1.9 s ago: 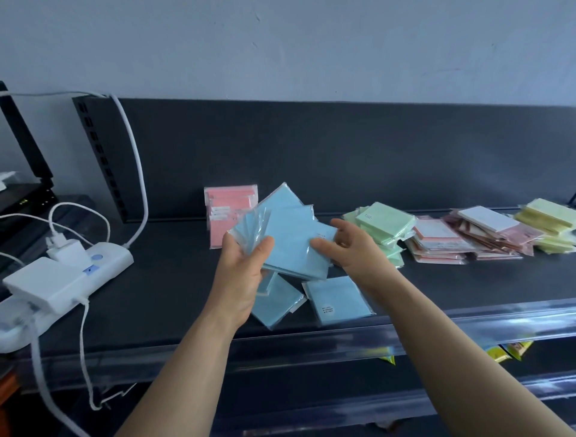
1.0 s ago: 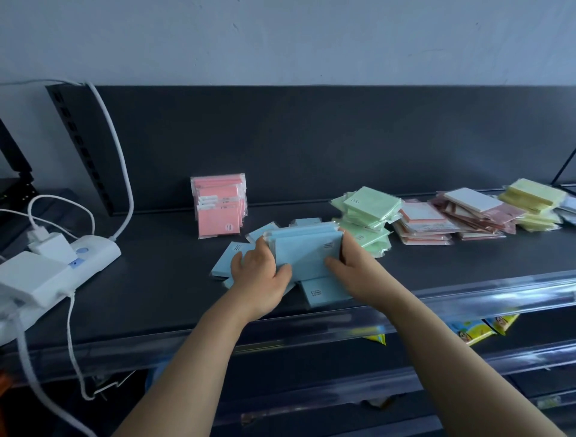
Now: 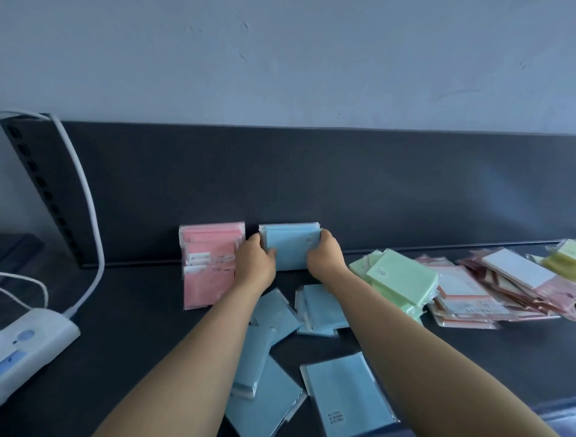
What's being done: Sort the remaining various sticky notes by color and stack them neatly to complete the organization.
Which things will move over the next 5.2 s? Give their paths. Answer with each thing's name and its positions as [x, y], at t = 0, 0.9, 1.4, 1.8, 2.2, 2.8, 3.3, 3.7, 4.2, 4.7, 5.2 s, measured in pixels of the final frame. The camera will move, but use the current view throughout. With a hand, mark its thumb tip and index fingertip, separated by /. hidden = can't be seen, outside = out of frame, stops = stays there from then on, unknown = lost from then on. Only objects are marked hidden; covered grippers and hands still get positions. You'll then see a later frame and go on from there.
bunch of large blue sticky note packs: [291, 245] [292, 243] [292, 242] [291, 248] [291, 252] [292, 245] [296, 238] [295, 249] [294, 248] [294, 255] [299, 276]
left hand: [270, 246]/[265, 244] [272, 262]/[266, 245] [282, 248]/[261, 235] [278, 248]/[261, 237] [282, 267]/[261, 252] [257, 248]/[258, 227] [269, 246]/[263, 227] [272, 262]/[267, 251] [276, 266]/[264, 248] [285, 261]/[265, 246] [287, 334]/[271, 293]
right hand: [319, 251]/[309, 243] [313, 257]/[314, 234] [297, 246]/[319, 228] [298, 248]/[323, 229] [319, 264]/[326, 245] [320, 250]/[322, 227] [321, 250]/[317, 235] [322, 264]/[317, 241] [311, 265]/[318, 240] [300, 258]/[325, 225] [327, 336]/[317, 296]

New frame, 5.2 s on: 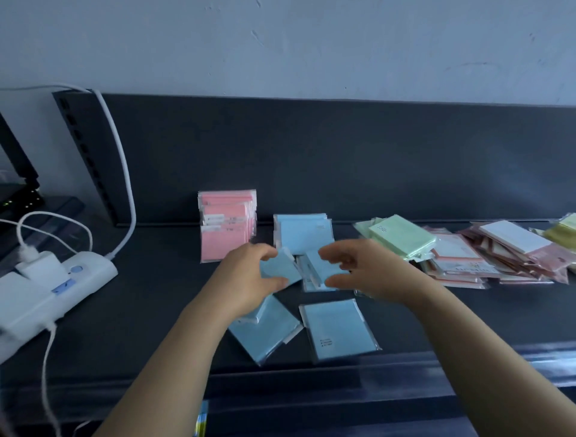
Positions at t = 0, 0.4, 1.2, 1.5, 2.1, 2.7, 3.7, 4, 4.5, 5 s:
bunch of large blue sticky note packs: [304, 232] [304, 232] [304, 232] [304, 232] [304, 232] [304, 232] [304, 232] [304, 232] [302, 226] [301, 219]
square blue sticky note pack: [256, 311] [250, 288] [249, 291] [252, 294] [201, 297] [235, 284] [211, 253] [218, 244] [298, 236] [300, 241]
square blue sticky note pack: [338, 329] [341, 330] [305, 291] [303, 297] [191, 295] [234, 288] [208, 253] [216, 243] [298, 234] [300, 239]
square blue sticky note pack: [266, 330] [266, 330] [266, 330] [266, 330] [263, 321] [274, 290] [212, 245] [220, 239] [298, 234] [300, 241]
small blue sticky note pack: [322, 268] [322, 268] [322, 268] [322, 268] [322, 268] [322, 268] [301, 296] [287, 309] stops
small blue sticky note pack: [311, 279] [311, 279] hidden hidden hidden hidden [299, 307] [286, 321] stops
left hand: [289, 278]/[277, 246] [270, 315]/[240, 276] [230, 288]/[237, 271] [236, 299]/[238, 276] [190, 292]/[188, 285] [230, 285]/[233, 274] [198, 250]/[194, 248] [206, 242]/[208, 235] [273, 226]/[253, 210] [290, 235]/[288, 233]
right hand: [324, 281]/[317, 250] [335, 342]/[328, 291] [310, 296]/[311, 280] [306, 305]/[314, 275] [261, 331]/[298, 328] [282, 293]/[277, 293] [290, 293]/[280, 287] [276, 283]/[263, 272] [313, 240]/[311, 220] [314, 239]/[311, 232]

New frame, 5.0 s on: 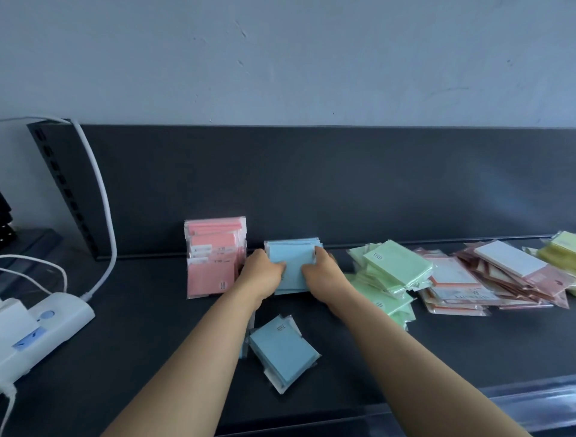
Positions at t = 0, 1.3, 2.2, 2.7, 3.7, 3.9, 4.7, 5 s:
bunch of large blue sticky note packs: [292, 247] [292, 224] stops
square blue sticky note pack: [292, 268] [295, 247] [293, 251] [294, 248] hidden hidden hidden hidden
square blue sticky note pack: [292, 268] [295, 248] [294, 253] [294, 250] hidden hidden hidden hidden
square blue sticky note pack: [292, 268] [295, 250] stops
small blue sticky note pack: [248, 338] [248, 338] [248, 338] [248, 338] [248, 338] [248, 338] [233, 331] [232, 330]
left hand: [282, 264]/[279, 261] [283, 259]/[269, 229] [282, 264]/[257, 230] [281, 272]/[271, 234] [287, 262]/[260, 237] [281, 256]/[260, 237] [246, 331]/[218, 321] [239, 338]/[218, 308]
right hand: [307, 268]/[303, 259] [311, 265]/[304, 231] [305, 268]/[310, 238] [315, 259]/[315, 231] [301, 263]/[318, 235] [296, 258]/[324, 225] [269, 361]/[278, 307] [286, 361]/[290, 327]

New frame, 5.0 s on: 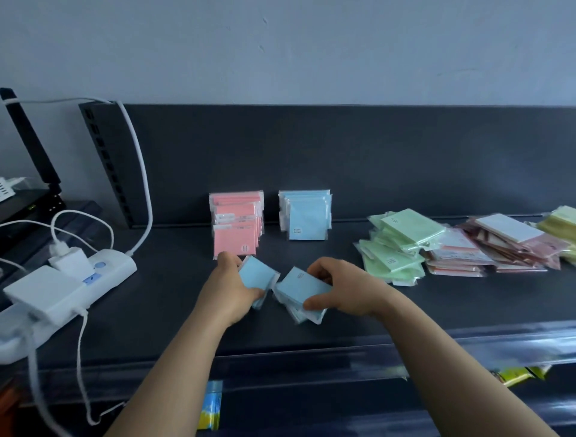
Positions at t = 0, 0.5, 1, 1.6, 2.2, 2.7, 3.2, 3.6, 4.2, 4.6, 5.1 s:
small blue sticky note pack: [256, 278] [252, 261] [264, 257] [275, 266] [248, 267] [287, 260] [312, 255] [313, 247] [309, 233] stops
small blue sticky note pack: [302, 288] [311, 252] [307, 255] [285, 267] [249, 265] [287, 260] [312, 256] [313, 249] [309, 235] stops
small blue sticky note pack: [303, 310] [303, 310] [303, 310] [303, 310] [307, 268] [289, 262] [313, 258] [314, 250] [310, 236] stops
left hand: [261, 288]/[242, 263] [250, 261]/[244, 244] [257, 262]/[258, 246] [281, 261]/[280, 243] [237, 261]/[240, 244] [283, 254]/[285, 241] [292, 249]/[281, 222] [300, 251]/[295, 235] [299, 241]/[291, 229] [298, 249]/[289, 232] [296, 224]/[290, 215]
right hand: [302, 304]/[305, 279] [319, 261]/[315, 246] [311, 262]/[311, 249] [293, 256]/[295, 250] [305, 265]/[306, 267] [291, 259]/[302, 256] [325, 251]/[313, 231] [329, 257]/[333, 231] [324, 246]/[325, 224] [319, 248]/[324, 227] [331, 228]/[334, 204]

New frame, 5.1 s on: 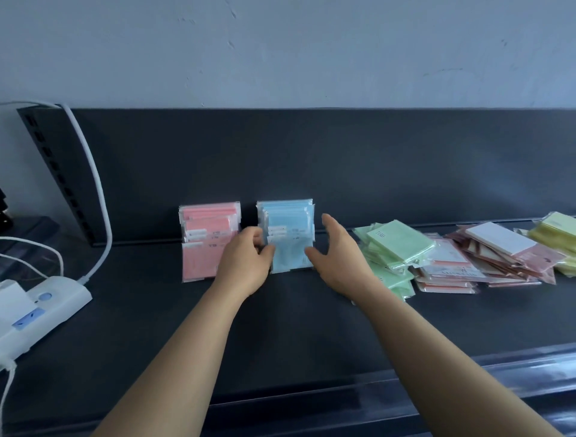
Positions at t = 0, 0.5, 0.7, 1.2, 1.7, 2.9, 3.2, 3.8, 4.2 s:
bunch of square green sticky note packs: [400, 241] [396, 241] [396, 242] [386, 245] [365, 258] [307, 310] [313, 316] [276, 321] [276, 321]
large green sticky note pack: hidden hidden hidden hidden hidden [356, 286] [364, 285] [307, 253] [306, 257]
left hand: [273, 241]/[267, 230] [364, 239]/[349, 232] [388, 239]/[371, 235] [396, 244]/[385, 252] [375, 265]/[349, 258] [325, 307]/[289, 275] [325, 301]/[297, 271] [298, 264]/[292, 261] [294, 270]/[284, 251]
right hand: [312, 246]/[315, 218] [412, 246]/[417, 238] [408, 247]/[398, 231] [424, 237]/[404, 228] [408, 259]/[392, 239] [376, 294]/[384, 275] [393, 278]/[389, 266] [412, 264]/[392, 253] [404, 286]/[375, 280]

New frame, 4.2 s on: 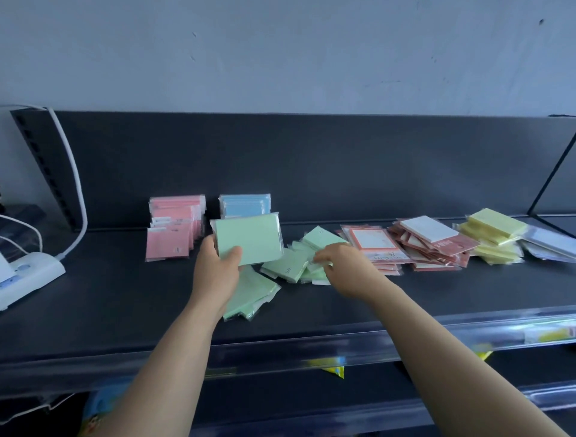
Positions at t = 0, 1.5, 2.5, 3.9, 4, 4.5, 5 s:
large green sticky note pack: [248, 239] [258, 246] [269, 228] [275, 227] [275, 223] [312, 205] [279, 202]
bunch of small green sticky note packs: [315, 266] [323, 298] stops
large green sticky note pack: [322, 240] [321, 250] [275, 231] [279, 228] [279, 225] [317, 206] [285, 202]
large green sticky note pack: hidden hidden [311, 258] [297, 239] [295, 234] [315, 211] [283, 205]
left hand: [236, 249]/[229, 233] [240, 246]/[236, 239] [257, 219]/[248, 216] [273, 231]/[268, 228] [268, 230]/[267, 227] [293, 207]/[293, 205] [264, 201]/[264, 201]
right hand: [335, 267]/[314, 262] [329, 253]/[345, 259] [300, 226]/[306, 216] [306, 225]/[319, 199] [314, 231]/[327, 215] [338, 213]/[326, 195] [318, 232]/[317, 208]

